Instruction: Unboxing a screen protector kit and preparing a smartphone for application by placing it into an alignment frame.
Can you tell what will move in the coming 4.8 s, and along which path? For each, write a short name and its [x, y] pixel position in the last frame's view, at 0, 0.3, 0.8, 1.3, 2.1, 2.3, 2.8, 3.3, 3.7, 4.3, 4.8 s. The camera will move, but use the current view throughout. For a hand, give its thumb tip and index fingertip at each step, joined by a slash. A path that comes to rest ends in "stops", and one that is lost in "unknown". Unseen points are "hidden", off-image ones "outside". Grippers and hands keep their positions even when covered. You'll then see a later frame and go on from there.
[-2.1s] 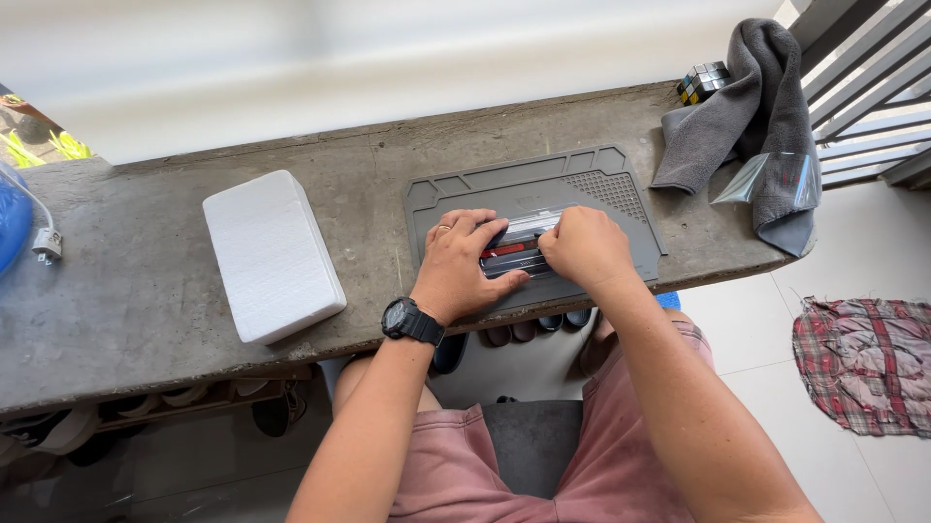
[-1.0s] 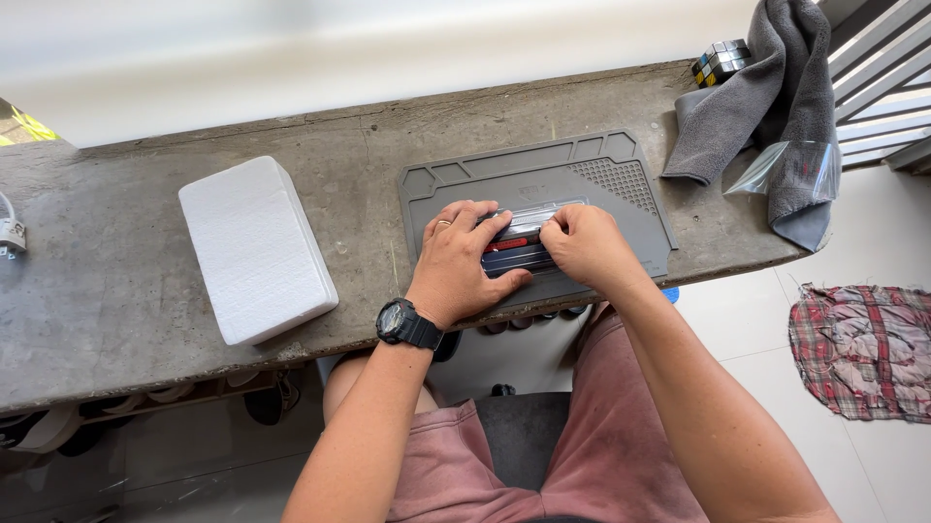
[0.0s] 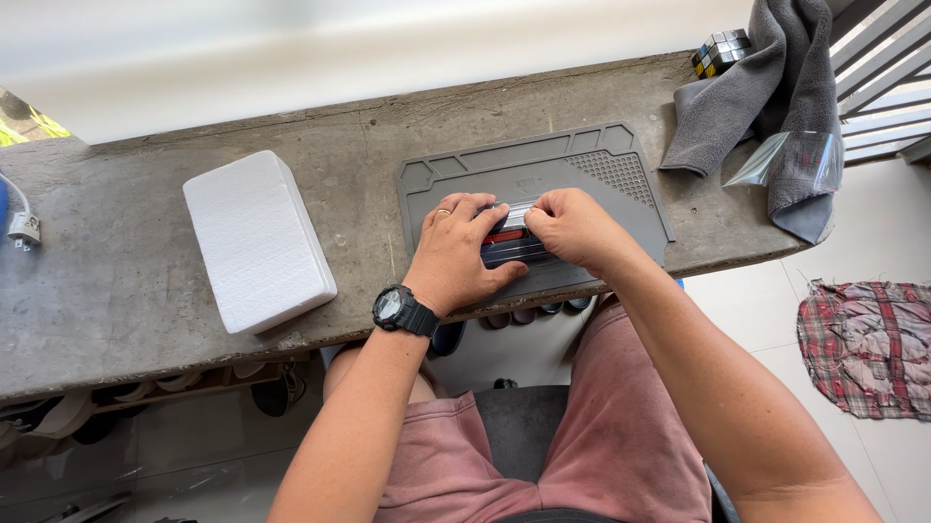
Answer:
clear plastic alignment frame with red arrow strip: [518, 234] [516, 235] [517, 240] [522, 241] [510, 248] [506, 247] [506, 251] [516, 237] [516, 233] [526, 169] [476, 141]
left hand: [522, 267]/[508, 211] [523, 268]/[508, 211] [522, 270]/[507, 216] [520, 269]/[505, 217] [527, 274]/[505, 220] [527, 274]/[503, 220] [528, 272]/[492, 215] [504, 282]/[498, 204] [504, 276]/[506, 211] [502, 229]/[490, 148] [468, 198]/[436, 129]
right hand: [536, 216]/[532, 230] [528, 218]/[524, 233] [518, 214]/[513, 230] [513, 202]/[517, 226] [489, 217]/[476, 184] [485, 217]/[474, 180] [462, 215]/[449, 180] [493, 189]/[489, 180] [509, 194]/[509, 188] [590, 89]/[599, 77] [644, 208]/[636, 202]

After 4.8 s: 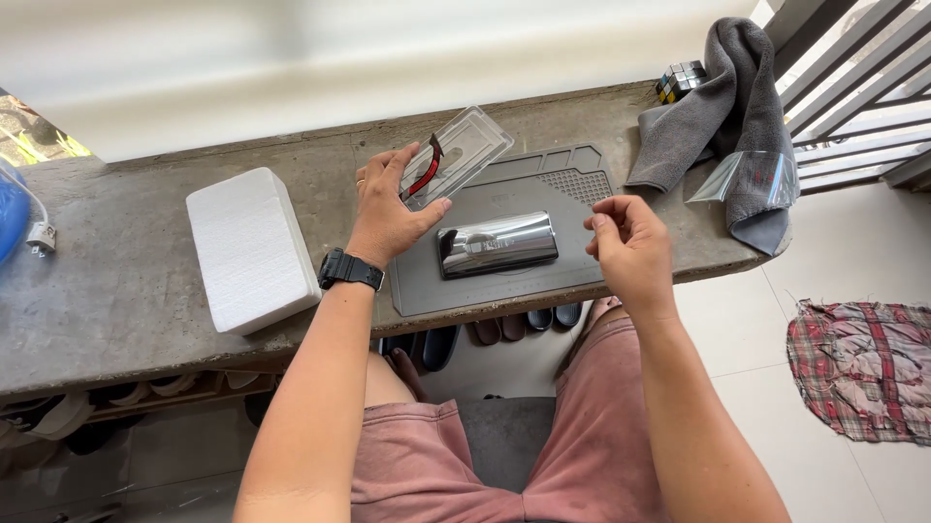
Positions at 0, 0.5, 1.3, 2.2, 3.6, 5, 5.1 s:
black smartphone: [498, 244] [498, 244] [498, 244] [498, 244] [508, 243] [495, 224] [498, 225]
left hand: [445, 208]/[416, 146] [453, 207]/[428, 146] [455, 208]/[434, 146] [459, 209]/[438, 145] [490, 278]/[486, 211] [494, 241]/[441, 209] [503, 243]/[447, 210]
right hand: [603, 216]/[596, 210] [589, 213]/[581, 208] [575, 220]/[567, 217] [574, 219]/[567, 216] [566, 240]/[557, 216] [572, 222]/[547, 200] [574, 217]/[550, 196]

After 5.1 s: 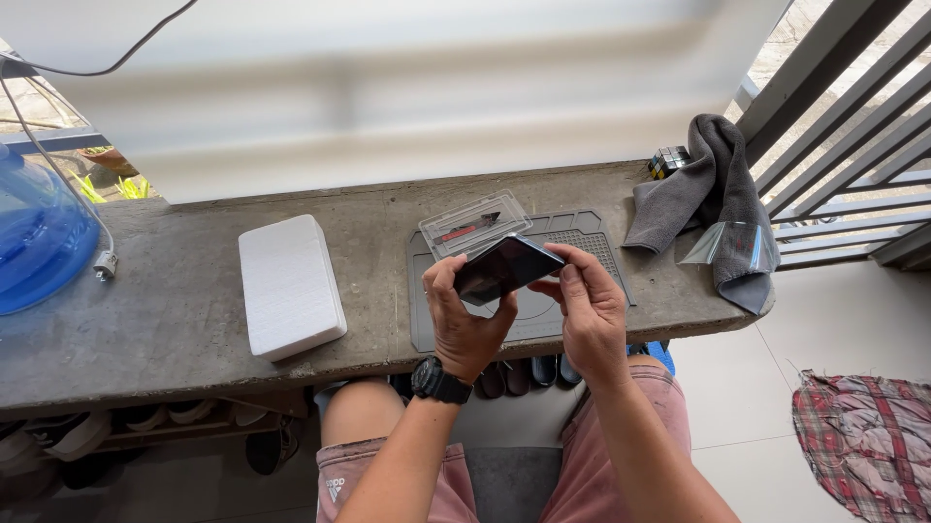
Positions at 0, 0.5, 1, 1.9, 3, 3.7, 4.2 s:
black smartphone: [506, 269] [523, 273] [535, 273] [539, 275] [553, 303] stops
left hand: [510, 288]/[463, 255] [545, 305]/[486, 261] [561, 312]/[503, 267] [540, 304]/[497, 269] [514, 307]/[531, 299] [500, 309]/[529, 304] [499, 308]/[530, 304]
right hand: [571, 266]/[551, 247] [580, 253]/[559, 235] [590, 247]/[571, 230] [599, 249]/[581, 239] [590, 241]/[581, 249] [583, 244]/[578, 256] [580, 244]/[574, 253]

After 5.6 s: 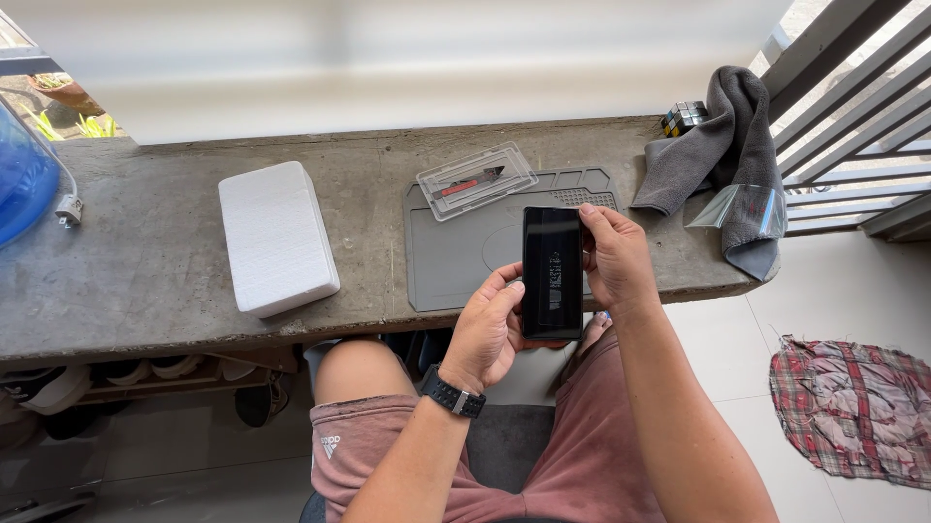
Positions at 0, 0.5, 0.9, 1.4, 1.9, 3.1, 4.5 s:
black smartphone: [551, 272] [552, 271] [544, 273] [533, 275] [535, 275] [534, 251] [514, 258]
left hand: [517, 286]/[530, 268] [523, 289]/[533, 268] [507, 279]/[520, 267] [497, 276]/[508, 267] [499, 277]/[511, 267] [513, 263]/[522, 246] [482, 259]/[495, 248]
right hand: [584, 208]/[575, 216] [585, 205]/[572, 210] [583, 213]/[572, 210] [571, 232]/[569, 210] [568, 235]/[571, 212] [539, 256]/[550, 231] [546, 251]/[539, 236]

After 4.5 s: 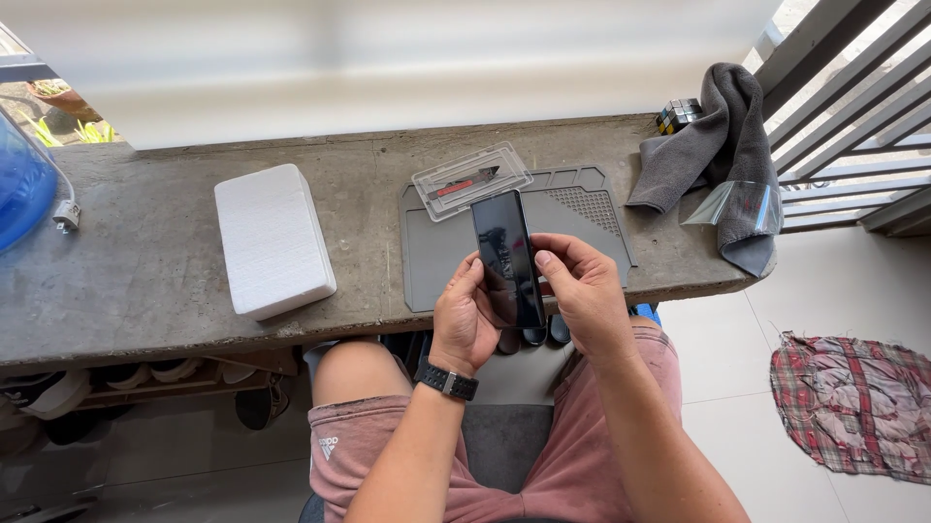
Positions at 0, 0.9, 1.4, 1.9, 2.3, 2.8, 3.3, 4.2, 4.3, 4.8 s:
black smartphone: [508, 260] [523, 269] [528, 273] [519, 262] [501, 237] [491, 232] [499, 227] [494, 216] [494, 217] [485, 215]
left hand: [477, 262]/[489, 250] [488, 263]/[503, 254] [492, 265]/[506, 258] [481, 258]/[498, 248] [459, 241]/[477, 223] [453, 243]/[465, 223] [465, 243]/[474, 219] [476, 250]/[472, 219] [477, 249]/[473, 218] [462, 240]/[456, 208]
right hand: [539, 252]/[532, 237] [553, 241]/[553, 235] [563, 224]/[560, 220] [565, 231]/[545, 233] [541, 237]/[517, 242] [527, 257]/[510, 265] [532, 255]/[515, 254] [487, 293]/[528, 233] [487, 292]/[529, 231] [508, 287]/[520, 235]

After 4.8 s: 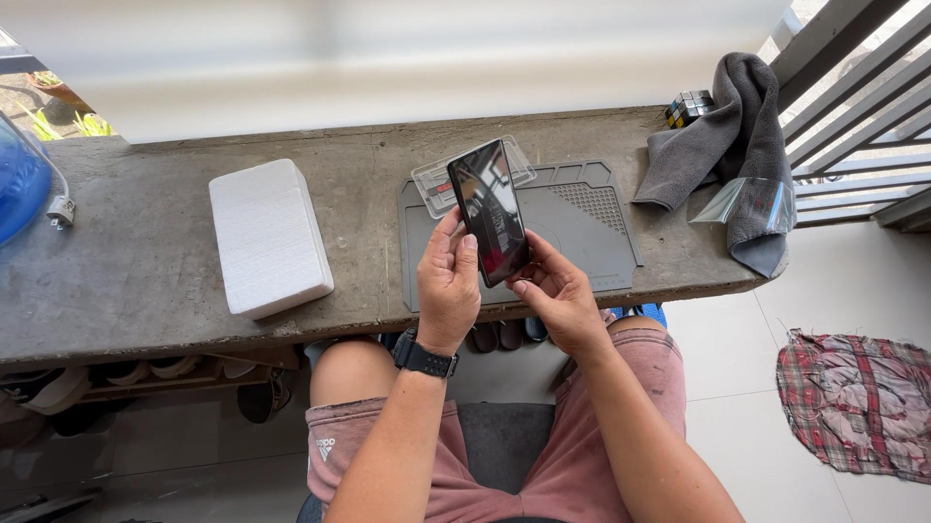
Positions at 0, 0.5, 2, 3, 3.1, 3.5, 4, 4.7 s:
black smartphone: [489, 212] [490, 213] [505, 224] [511, 233] [509, 233] [511, 238] [507, 234] [506, 230]
left hand: [464, 238]/[459, 205] [471, 240]/[463, 206] [467, 224]/[469, 199] [476, 224]/[487, 207] [474, 219]/[487, 205] [472, 219]/[490, 214] [469, 226]/[492, 222] [476, 222]/[489, 228]
right hand: [512, 287]/[525, 232] [513, 281]/[528, 232] [544, 253]/[529, 233] [561, 209]/[553, 191] [558, 203]/[549, 192] [550, 211]/[546, 209] [541, 223]/[534, 224] [540, 243]/[527, 238]

